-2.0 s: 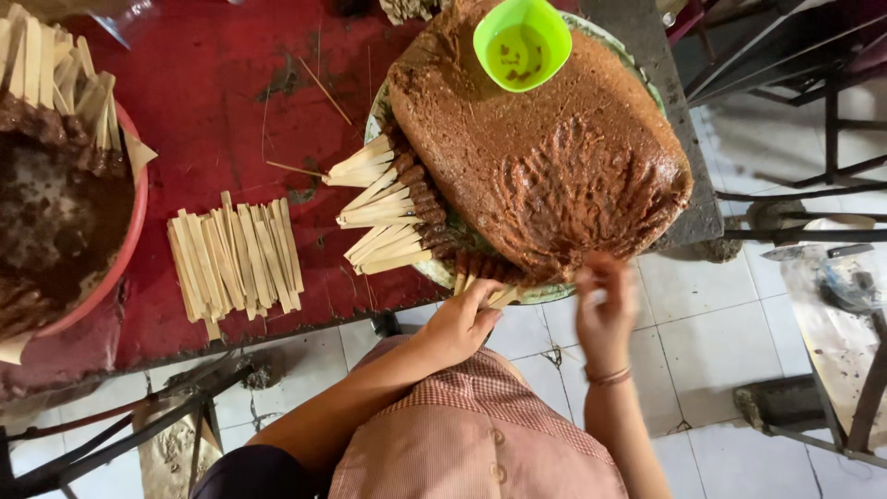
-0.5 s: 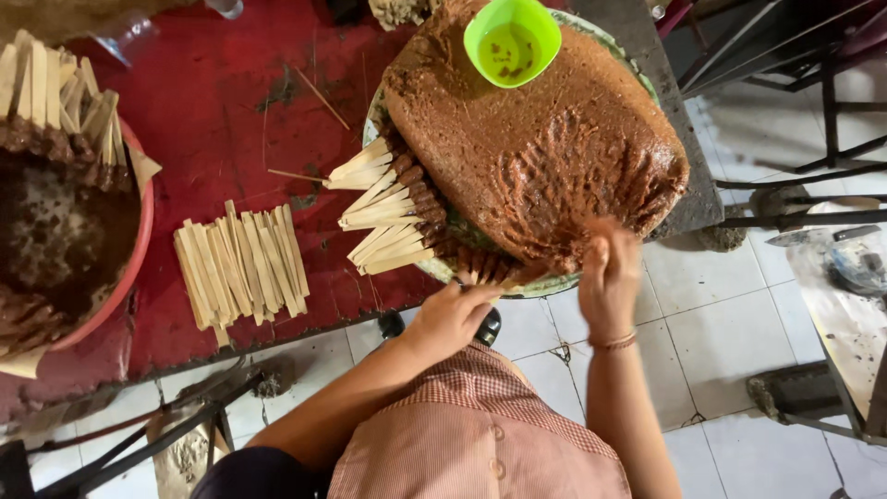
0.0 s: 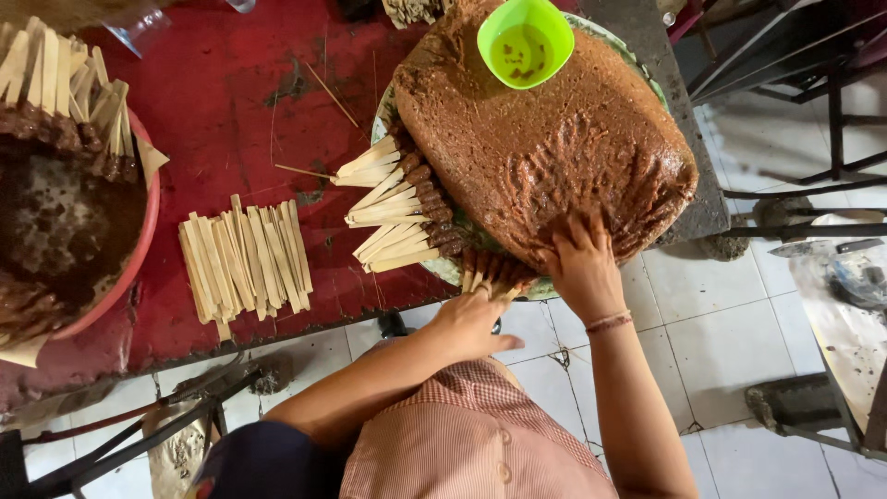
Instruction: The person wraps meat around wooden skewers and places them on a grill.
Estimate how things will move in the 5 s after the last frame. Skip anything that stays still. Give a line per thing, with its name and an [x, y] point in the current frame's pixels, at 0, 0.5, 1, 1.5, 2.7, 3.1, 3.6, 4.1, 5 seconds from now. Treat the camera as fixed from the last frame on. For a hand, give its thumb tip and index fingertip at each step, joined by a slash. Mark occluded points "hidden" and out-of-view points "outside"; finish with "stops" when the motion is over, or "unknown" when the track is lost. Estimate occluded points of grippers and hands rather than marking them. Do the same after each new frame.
bunch of meat skewers: [493, 280] [489, 285] [485, 286] [495, 286] outside outside outside outside outside
bunch of meat skewers: [398, 204] [398, 204] [399, 203] [411, 201] outside outside outside outside outside
left hand: [529, 343]/[507, 306] [506, 306]/[504, 326] [360, 200]/[364, 214] [397, 212]/[385, 220] outside outside outside outside outside
right hand: [537, 250]/[553, 236] [572, 274]/[575, 261] [479, 302]/[470, 309] [479, 305]/[469, 313] outside outside [96, 477]/[132, 474] outside outside

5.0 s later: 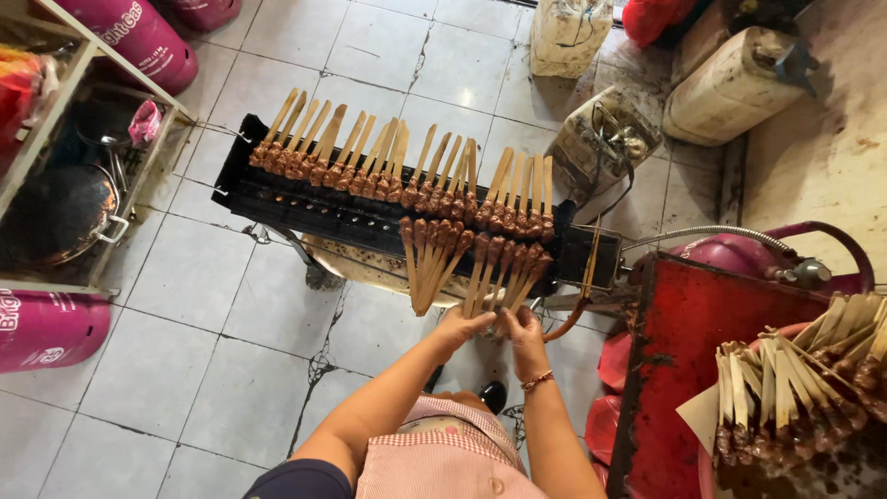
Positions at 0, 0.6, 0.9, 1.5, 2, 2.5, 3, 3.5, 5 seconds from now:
left hand: [501, 313]/[491, 312] [503, 318]/[495, 316] [516, 329]/[510, 331] [397, 306]/[410, 303] [432, 287]/[424, 285] [430, 294]/[434, 285] [424, 285]/[429, 280] [412, 271]/[411, 275] outside
right hand: [500, 307]/[503, 305] [513, 314]/[517, 313] [523, 317]/[525, 317] [538, 330]/[535, 326] [537, 373]/[530, 368] [543, 386]/[537, 381] [545, 384]/[540, 380] [550, 392]/[544, 388] outside

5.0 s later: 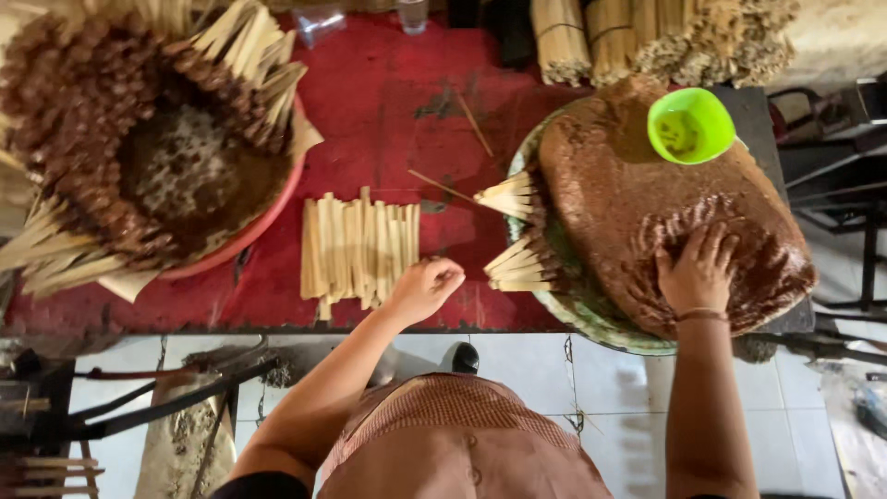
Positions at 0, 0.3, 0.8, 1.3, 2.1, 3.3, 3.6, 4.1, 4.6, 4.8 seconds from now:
bunch of meat skewers: [514, 197] [514, 197] [519, 208] [525, 202] [527, 196] [531, 226] [450, 210] [188, 411] outside outside
left hand: [461, 277]/[462, 277] [487, 206]/[484, 202] [521, 199]/[495, 223] [508, 210]/[498, 218] [508, 208]/[500, 216] [484, 247]/[459, 249] [429, 269]/[415, 300] [234, 450]/[242, 473] outside outside
right hand: [657, 254]/[707, 226] [654, 274]/[681, 254] [520, 296]/[482, 293] [525, 278]/[498, 264] [537, 271]/[497, 267] [652, 228]/[623, 204] [540, 226]/[497, 220] [173, 375]/[161, 357] outside [23, 490]/[47, 496]

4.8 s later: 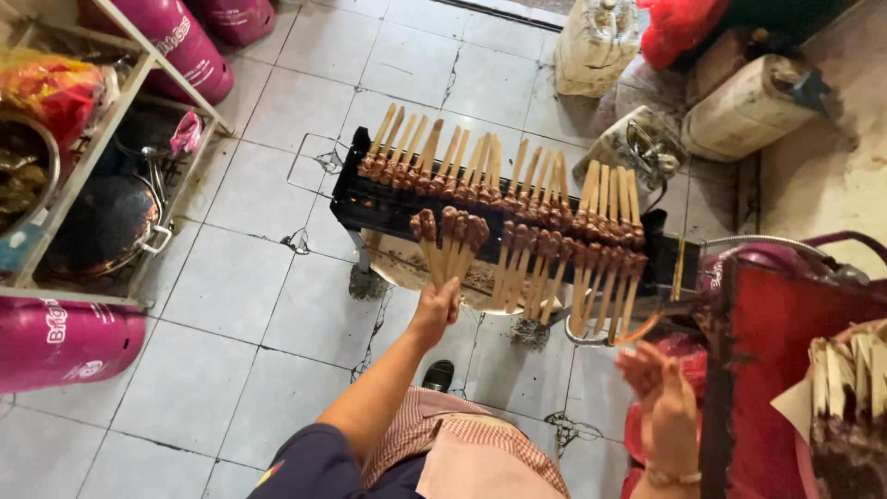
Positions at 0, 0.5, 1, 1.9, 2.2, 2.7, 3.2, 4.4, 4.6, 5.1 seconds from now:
bunch of meat skewers: [448, 243] [463, 237] [462, 237] [462, 240] [463, 241] [474, 249] stops
single meat skewer: hidden hidden hidden hidden hidden [436, 227] [429, 232] [659, 434] [667, 416] [542, 286]
left hand: [458, 279]/[452, 300] [473, 271]/[473, 273] [480, 273]/[477, 276] [454, 266]/[453, 257] [446, 264]/[445, 264] [439, 249]/[439, 262] [419, 243]/[420, 250] [629, 450]/[627, 452] [628, 425]/[630, 437] [518, 316]/[517, 317]
right hand: [675, 361]/[640, 347] [631, 384]/[611, 376] [609, 392]/[599, 381] [600, 398]/[595, 387] [602, 397]/[597, 386] [602, 396]/[596, 386] [609, 428]/[609, 416] [753, 424]/[713, 420] [766, 414]/[716, 407] [708, 372]/[664, 346]

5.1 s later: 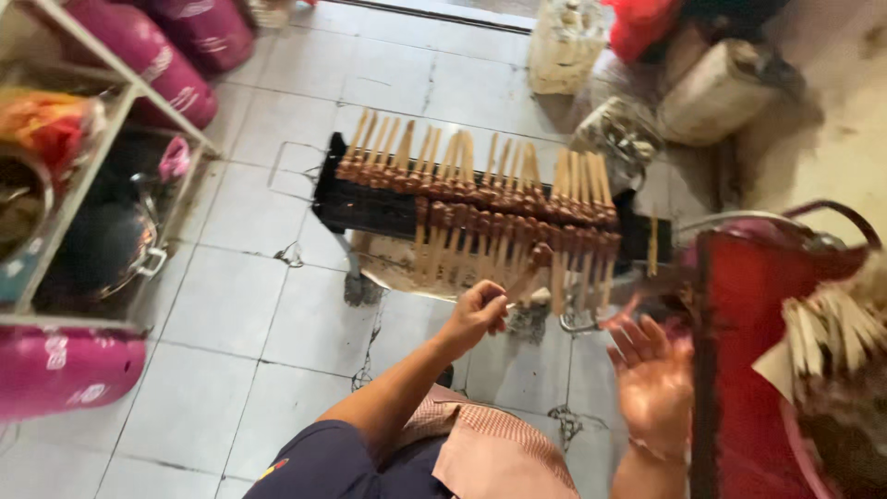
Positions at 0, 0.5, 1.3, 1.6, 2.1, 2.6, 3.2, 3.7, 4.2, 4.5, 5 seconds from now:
bunch of meat skewers: hidden hidden hidden outside outside outside outside outside [609, 458] [502, 352] [409, 269]
single meat skewer: [527, 272] [420, 226] [426, 255] stops
left hand: [504, 300]/[503, 302] [419, 247]/[420, 252] [410, 273]/[403, 270] [539, 384]/[531, 394] outside outside outside outside [559, 451]/[530, 431] [467, 371]/[440, 373] [401, 314]/[399, 317]
right hand: [687, 343]/[644, 321] [673, 445]/[649, 425] outside/[662, 485] outside outside outside outside outside [654, 445]/[643, 432] [508, 370]/[523, 323] [566, 346]/[558, 332]

